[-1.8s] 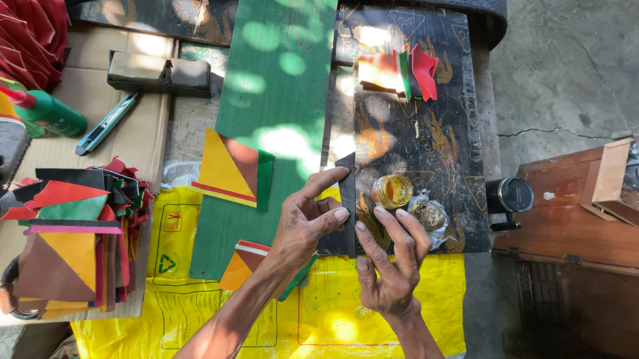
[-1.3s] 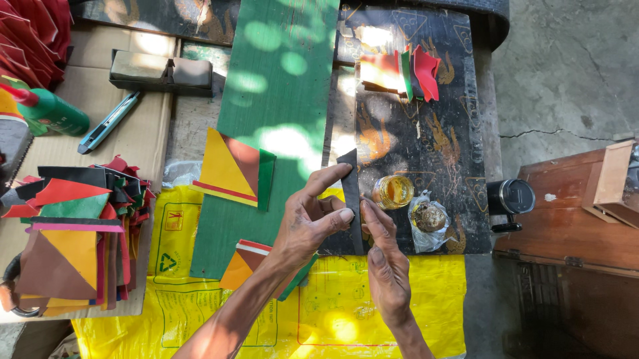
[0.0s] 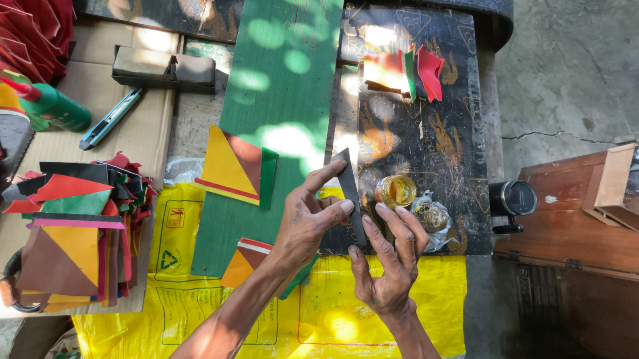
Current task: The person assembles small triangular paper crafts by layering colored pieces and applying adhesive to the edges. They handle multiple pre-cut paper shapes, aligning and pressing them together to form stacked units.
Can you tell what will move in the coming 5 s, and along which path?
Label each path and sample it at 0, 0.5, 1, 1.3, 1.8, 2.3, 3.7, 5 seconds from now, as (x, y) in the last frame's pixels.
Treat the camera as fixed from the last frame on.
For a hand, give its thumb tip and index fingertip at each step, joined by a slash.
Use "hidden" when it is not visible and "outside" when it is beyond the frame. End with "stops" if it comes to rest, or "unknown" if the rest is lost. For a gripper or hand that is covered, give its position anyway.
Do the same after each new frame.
black tapered strip: (351, 192) (356, 197) (352, 195) (349, 193) (343, 205) (302, 202) (286, 183) (285, 182)
left hand: (350, 207)/(343, 164) (354, 215)/(350, 172) (350, 209)/(344, 168) (349, 205)/(338, 165) (306, 201)/(297, 176) (286, 266)/(281, 254) (301, 252)/(298, 239) (317, 214)/(322, 194)
right hand: (353, 245)/(365, 219) (345, 242)/(367, 211) (349, 246)/(365, 222) (392, 248)/(418, 214) (377, 231)/(397, 183) (317, 175)/(296, 124) (290, 146)/(272, 106) (455, 93)/(480, 76)

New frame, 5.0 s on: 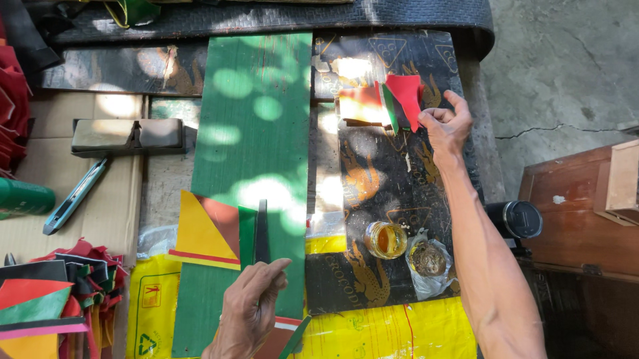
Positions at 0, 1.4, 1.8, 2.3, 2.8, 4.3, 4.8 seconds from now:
red triangular piece: (406, 98) (309, 280) (319, 283) (326, 285) (326, 285) (317, 286) (314, 287)
left hand: (281, 282)/(283, 260) (304, 292)/(315, 266) (312, 301)/(320, 262) (318, 307)/(327, 264) (316, 307)/(324, 262) (306, 335)/(315, 255) (308, 339)/(313, 252)
right hand: (421, 114)/(446, 92) (399, 252)/(377, 245) (394, 258)/(379, 257) (340, 300)/(343, 254) (340, 302)/(341, 257) (330, 336)/(329, 278) (330, 348)/(327, 290)

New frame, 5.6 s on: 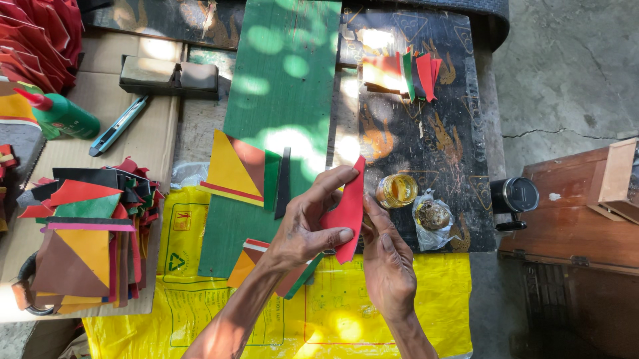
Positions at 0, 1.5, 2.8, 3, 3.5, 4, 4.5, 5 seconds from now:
red triangular piece: (347, 209) (340, 193) (332, 187) (334, 188) (337, 190) (342, 198) stops
left hand: (354, 240)/(355, 175) (350, 225)/(338, 154) (345, 215)/(327, 147) (346, 216)/(330, 147) (347, 220)/(333, 149) (352, 231)/(342, 159) stops
right hand: (386, 237)/(368, 197) (366, 248)/(363, 205) (353, 255)/(355, 221) (354, 255)/(356, 219) (369, 261)/(362, 207) (382, 248)/(364, 193) (367, 256)/(356, 207) (368, 249)/(358, 200)

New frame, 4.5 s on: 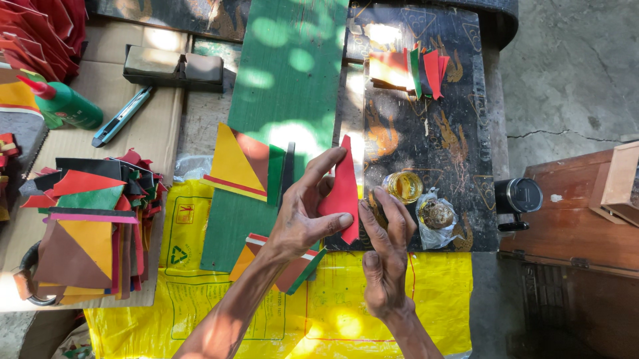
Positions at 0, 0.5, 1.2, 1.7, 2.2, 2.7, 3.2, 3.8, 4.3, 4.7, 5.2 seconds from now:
red triangular piece: (342, 192) (344, 195) (347, 203) (341, 197) (344, 197) (340, 193) (329, 181) (320, 181) (308, 176) (306, 175) (314, 182)
left hand: (353, 224)/(341, 153) (354, 227)/(345, 155) (355, 235)/(351, 164) (353, 228)/(341, 158) (353, 228)/(345, 159) (355, 224)/(339, 153) (348, 202)/(313, 143) (331, 259)/(314, 211) (318, 236)/(321, 215) (298, 264)/(307, 245) (277, 226)/(283, 219)
right hand: (371, 255)/(361, 205) (373, 249)/(363, 199) (382, 237)/(364, 192) (395, 236)/(378, 189) (398, 230)/(358, 184) (387, 247)/(360, 203) (372, 233)/(388, 200) (330, 166)/(337, 130) (318, 156)/(314, 128) (313, 158)/(313, 130) (330, 147)/(335, 117)

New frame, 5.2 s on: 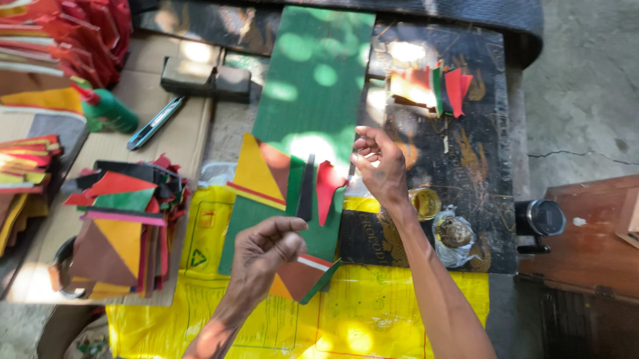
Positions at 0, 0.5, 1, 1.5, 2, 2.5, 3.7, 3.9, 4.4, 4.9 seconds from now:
yellow-brown patchwork panel with green edge: (414, 87) (414, 87) (414, 87) (429, 89) (419, 66) (352, 122) (344, 195) (343, 193) (346, 196) (368, 206)
left hand: (296, 234)/(302, 228) (404, 103)/(403, 81) (406, 85)/(400, 92) (415, 86)/(402, 98) (407, 61)/(396, 65) (344, 120)/(338, 106) (368, 225)/(359, 192) (367, 223)/(362, 195) (369, 224)/(365, 195) (386, 235)/(383, 204)
right hand: (351, 158)/(357, 129) (525, 111)/(547, 82) (467, 103)/(477, 81) (461, 106)/(475, 78) (462, 108)/(481, 72) (467, 191)/(461, 174) (454, 229)/(435, 219) (446, 231)/(435, 218) (433, 228)/(438, 216) (418, 227)/(432, 185)

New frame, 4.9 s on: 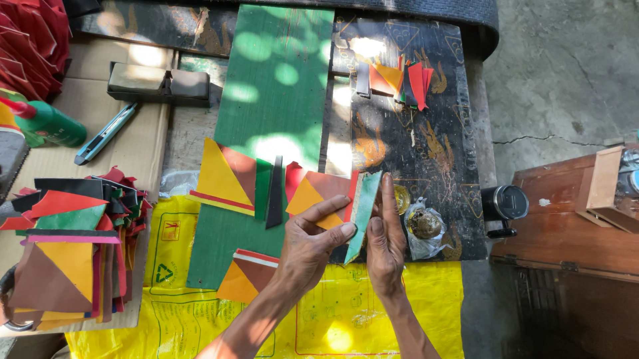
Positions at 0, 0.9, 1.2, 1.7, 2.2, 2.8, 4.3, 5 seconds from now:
yellow-brown patchwork panel with green edge: (332, 201) (329, 201) (327, 199) (327, 199) (325, 193) (322, 191) (311, 184) (308, 182)
left hand: (349, 229)/(347, 199) (349, 228)/(346, 198) (346, 227)/(344, 197) (344, 225)/(342, 196) (348, 228)/(341, 189) (349, 225)/(340, 186) (340, 215)/(330, 177) (339, 211)/(327, 174)
right hand: (378, 219)/(390, 177) (375, 225)/(383, 185) (371, 225)/(381, 182) (370, 234)/(375, 194) (377, 235)/(379, 186) (367, 246)/(373, 200) (382, 260)/(369, 204) (372, 263)/(356, 209)

